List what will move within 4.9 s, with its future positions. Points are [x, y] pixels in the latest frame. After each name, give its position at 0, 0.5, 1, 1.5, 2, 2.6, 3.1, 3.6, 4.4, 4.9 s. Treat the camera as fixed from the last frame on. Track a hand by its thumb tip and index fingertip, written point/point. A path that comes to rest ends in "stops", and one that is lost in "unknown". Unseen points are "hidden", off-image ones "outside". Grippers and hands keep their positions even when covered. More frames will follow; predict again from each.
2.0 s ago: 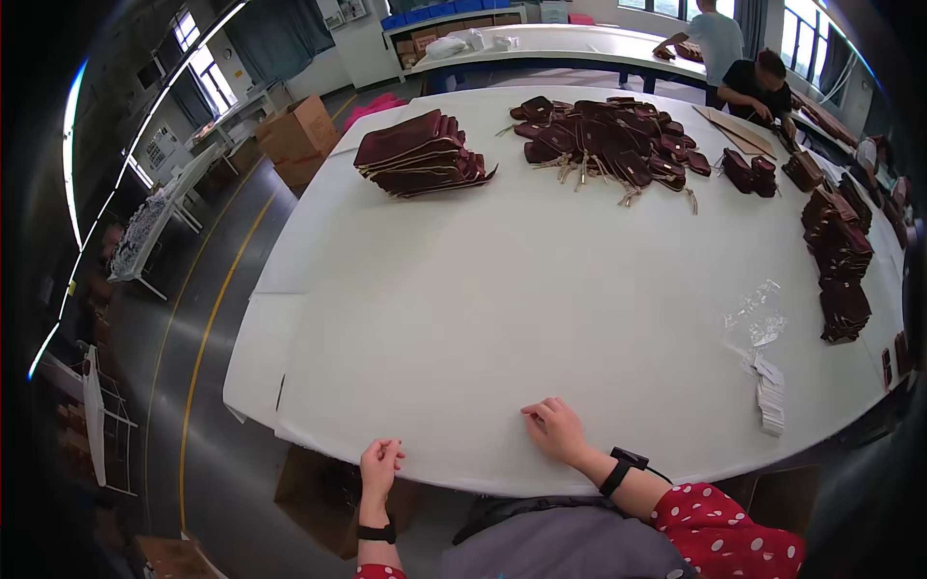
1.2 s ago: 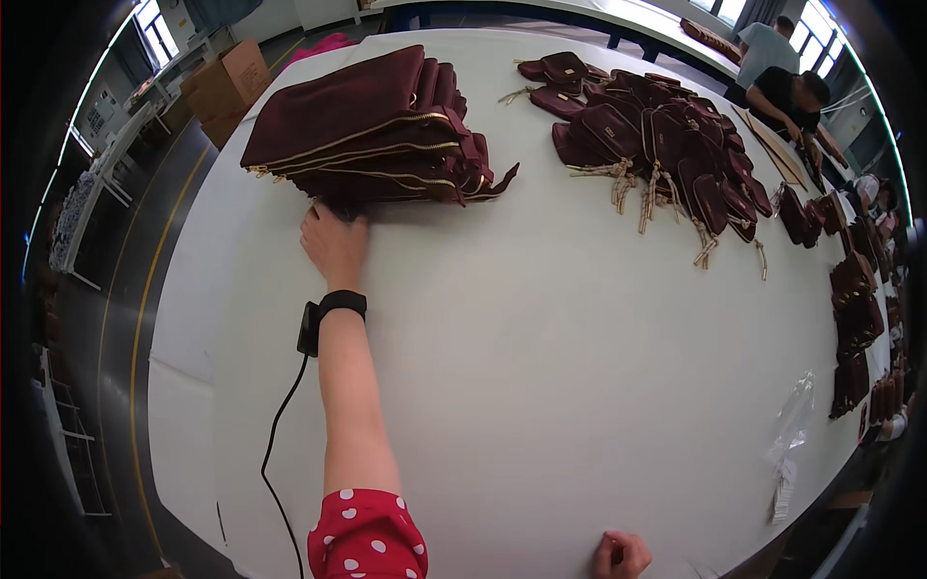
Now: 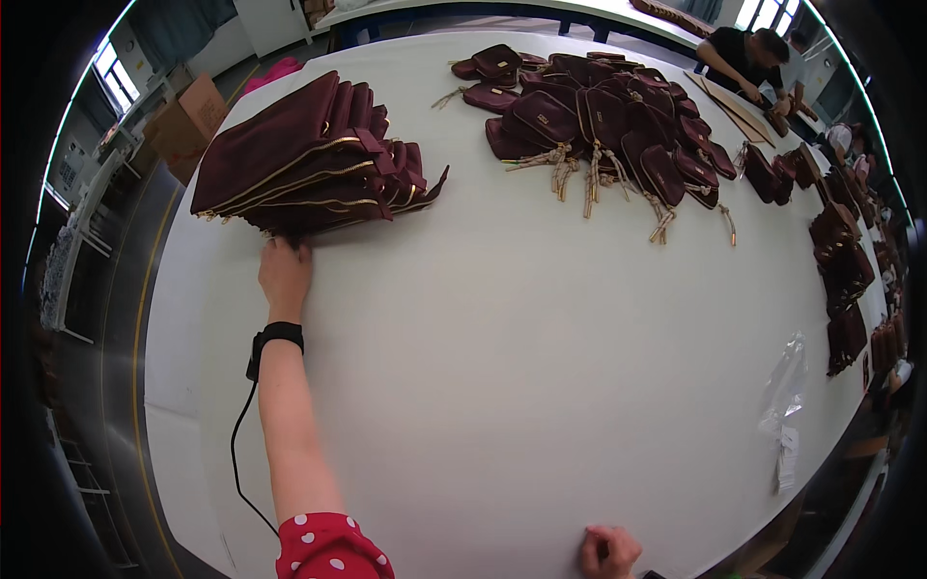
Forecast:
large stack of burgundy zip pouches: [307, 159] [306, 160] [302, 164] [311, 193] [350, 384] outside outside [502, 549] outside outside
left hand: [303, 244]/[286, 244] [305, 241]/[295, 244] [303, 244]/[297, 240] [331, 276]/[324, 273] [401, 453]/[392, 451] outside outside/[390, 551] [441, 556]/[422, 506] outside outside
right hand: [593, 533]/[594, 527] [593, 535]/[593, 531] [595, 532]/[595, 529] [596, 528]/[595, 526] [579, 521]/[586, 509] [590, 570]/[607, 481] outside/[588, 530] [611, 541]/[597, 473] [528, 514]/[510, 523] outside

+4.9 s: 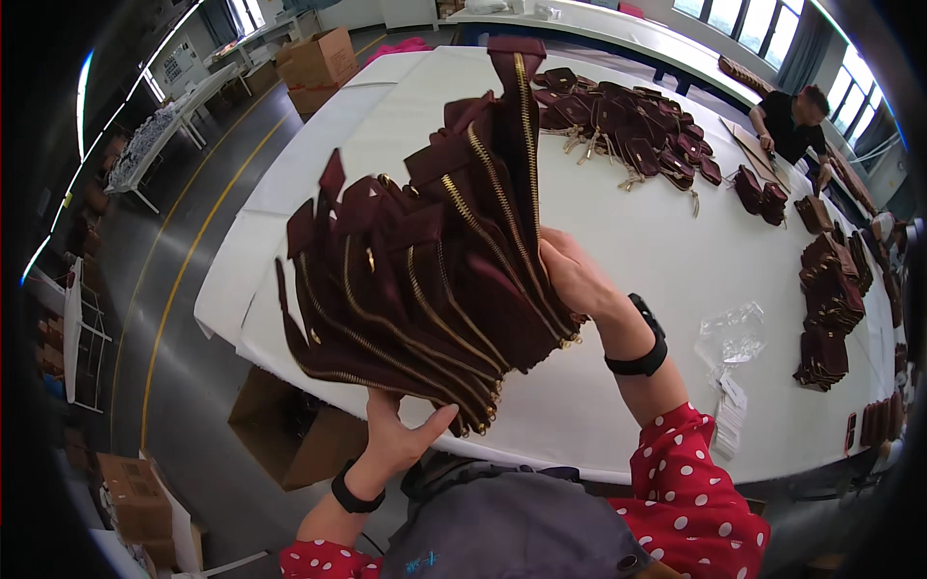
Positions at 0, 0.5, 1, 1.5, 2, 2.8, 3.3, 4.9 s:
large stack of burgundy zip pouches: [427, 268] [445, 332] [462, 325] [491, 331] [493, 330] [493, 328] [507, 330] [482, 325]
small bunch of burgundy zip pouches: hidden hidden hidden hidden hidden [649, 329] [655, 361] [578, 351]
left hand: [451, 408]/[414, 349] [484, 470]/[500, 454] [451, 269]/[456, 252] [496, 391]/[489, 348] [543, 402]/[500, 333] [580, 441]/[613, 391] [506, 337]/[464, 306] [451, 301]/[451, 294]
right hand: [523, 234]/[492, 227] [468, 331]/[454, 306] [485, 335]/[523, 315] [581, 317]/[574, 308] [587, 276]/[575, 276] [674, 321]/[636, 296] [680, 363]/[658, 343] [608, 328]/[589, 327]

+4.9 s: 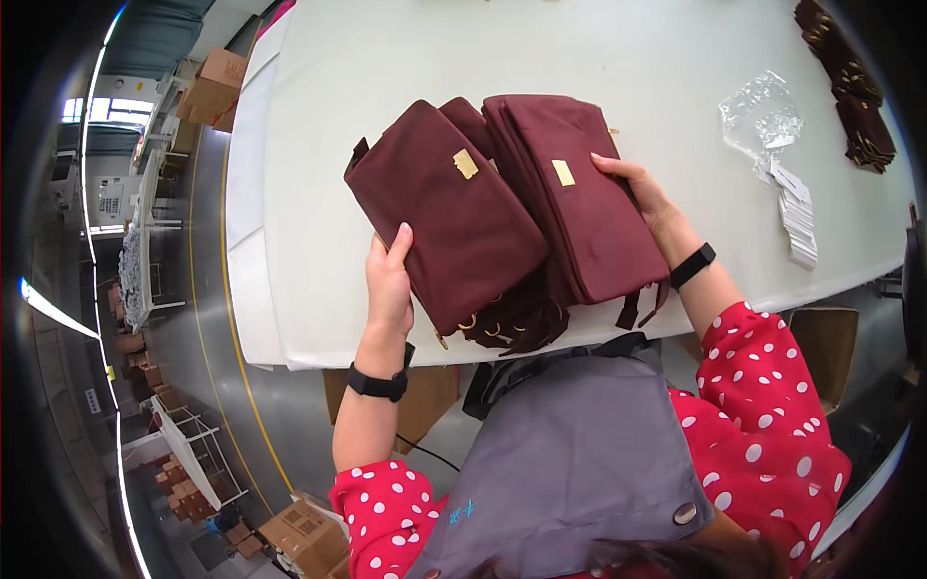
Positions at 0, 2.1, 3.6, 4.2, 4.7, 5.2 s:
large stack of burgundy zip pouches: [452, 224] [506, 202] [439, 273] [426, 277] [422, 279] [404, 293]
yellow protective tape pieces: [563, 172] hidden hidden hidden hidden [372, 297]
left hand: [404, 222]/[408, 210] [474, 271]/[447, 244] [361, 279]/[378, 243] [380, 275]/[370, 238] [368, 220]/[348, 170] [405, 327]/[391, 315]
right hand: [601, 154]/[579, 162] [573, 109]/[552, 120] [438, 305]/[410, 232] [479, 229]/[483, 224] [466, 160]/[465, 141] [385, 294]/[379, 288]

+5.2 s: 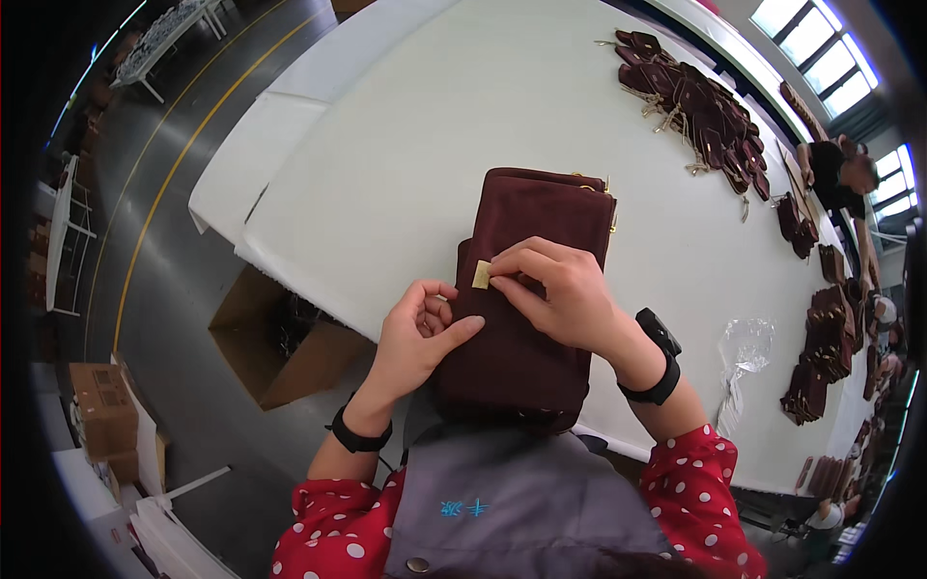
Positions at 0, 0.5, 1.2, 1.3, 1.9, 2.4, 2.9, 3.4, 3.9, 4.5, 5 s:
large stack of burgundy zip pouches: [529, 297] [530, 291] [527, 294] [527, 294] [508, 298] [499, 295] [509, 295] [517, 295] stops
yellow protective tape pieces: [482, 274] [496, 272] [495, 270] [495, 270] [583, 224] [512, 231] [522, 250] [507, 266] [513, 252] [514, 254] [512, 221]
left hand: [475, 320]/[456, 297] [493, 318]/[477, 293] [484, 319]/[469, 293] [493, 335]/[471, 297] [535, 382]/[544, 321] [522, 370]/[556, 312] [550, 387]/[580, 340] [543, 379]/[573, 337] [544, 380]/[574, 338] [532, 379]/[554, 338] [533, 377]/[552, 339]
right hand: [503, 282]/[501, 273] [508, 287]/[508, 283] [515, 276]/[515, 267] [507, 277]/[509, 270] [595, 225]/[582, 226] [533, 230]/[531, 223] [538, 254]/[544, 257] [522, 274]/[522, 270] [534, 258]/[530, 258] [533, 259]/[530, 258] [531, 219]/[531, 215]

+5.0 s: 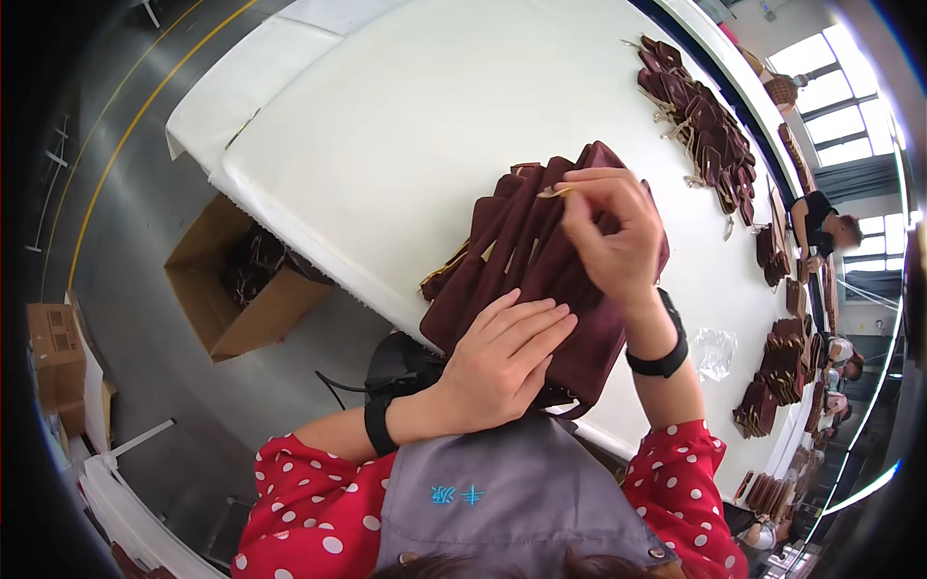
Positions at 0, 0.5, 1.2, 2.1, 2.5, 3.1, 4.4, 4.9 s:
large stack of burgundy zip pouches: [539, 275] [540, 278] [540, 277] [537, 279] [541, 278] [542, 281] [559, 287] [538, 289]
small bunch of burgundy zip pouches: hidden hidden hidden hidden hidden hidden [583, 289] [557, 282]
yellow protective tape pieces: [553, 193] [566, 228] [532, 252] [530, 254] [529, 251] [540, 248] [640, 272] [612, 279]
left hand: [543, 357]/[573, 321] [557, 389]/[568, 364] [557, 390]/[565, 366] [556, 389]/[563, 362] [557, 388]/[560, 362] [557, 389]/[558, 362] [526, 335]/[515, 262] [525, 302]/[484, 247]
right hand: [573, 195]/[575, 192] [584, 231]/[590, 230] [548, 261]/[551, 262] [552, 263]/[550, 254] [541, 259]/[541, 255] [555, 257]/[559, 255] [649, 282]/[630, 266] [625, 291]/[607, 271]

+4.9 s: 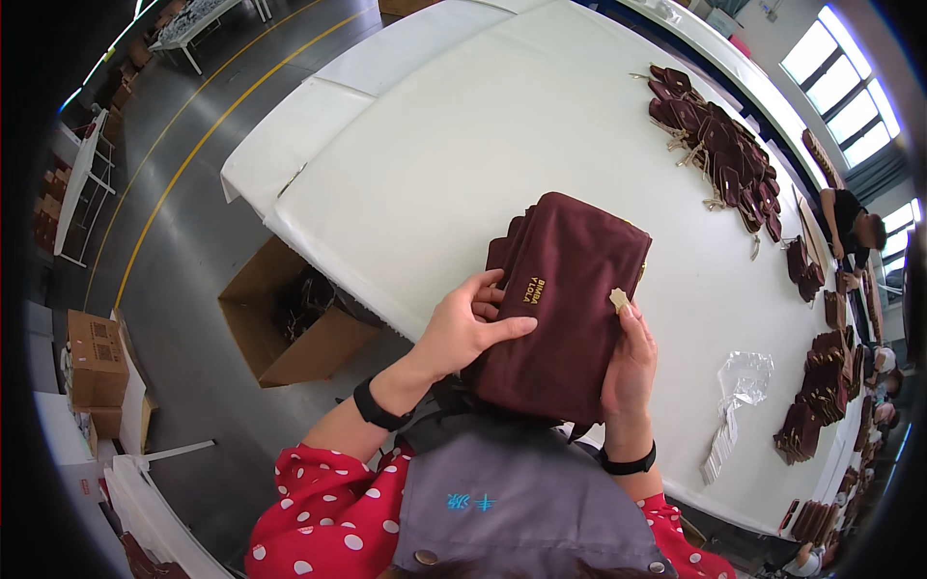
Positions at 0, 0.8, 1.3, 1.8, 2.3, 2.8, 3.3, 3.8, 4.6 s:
small bunch of burgundy zip pouches: [565, 304] [340, 208] [349, 209] stops
yellow protective tape pieces: [618, 300] [603, 296] [516, 287] [599, 254] [518, 285] [516, 296] [549, 262] [535, 255] [538, 255]
left hand: [531, 321]/[502, 278] [304, 219]/[288, 209] [510, 331]/[493, 324] [512, 333]/[503, 330] [500, 329]/[489, 311] [505, 327]/[497, 318] [497, 323]/[490, 316] [498, 305]/[501, 275] [501, 293]/[505, 285]
right hand: [631, 309]/[615, 293] [610, 306]/[609, 301] [524, 300]/[522, 293] [612, 252]/[606, 258] [533, 290]/[537, 290] [523, 310]/[529, 305] [559, 275]/[564, 273] [544, 268]/[548, 265] [545, 268]/[551, 267]

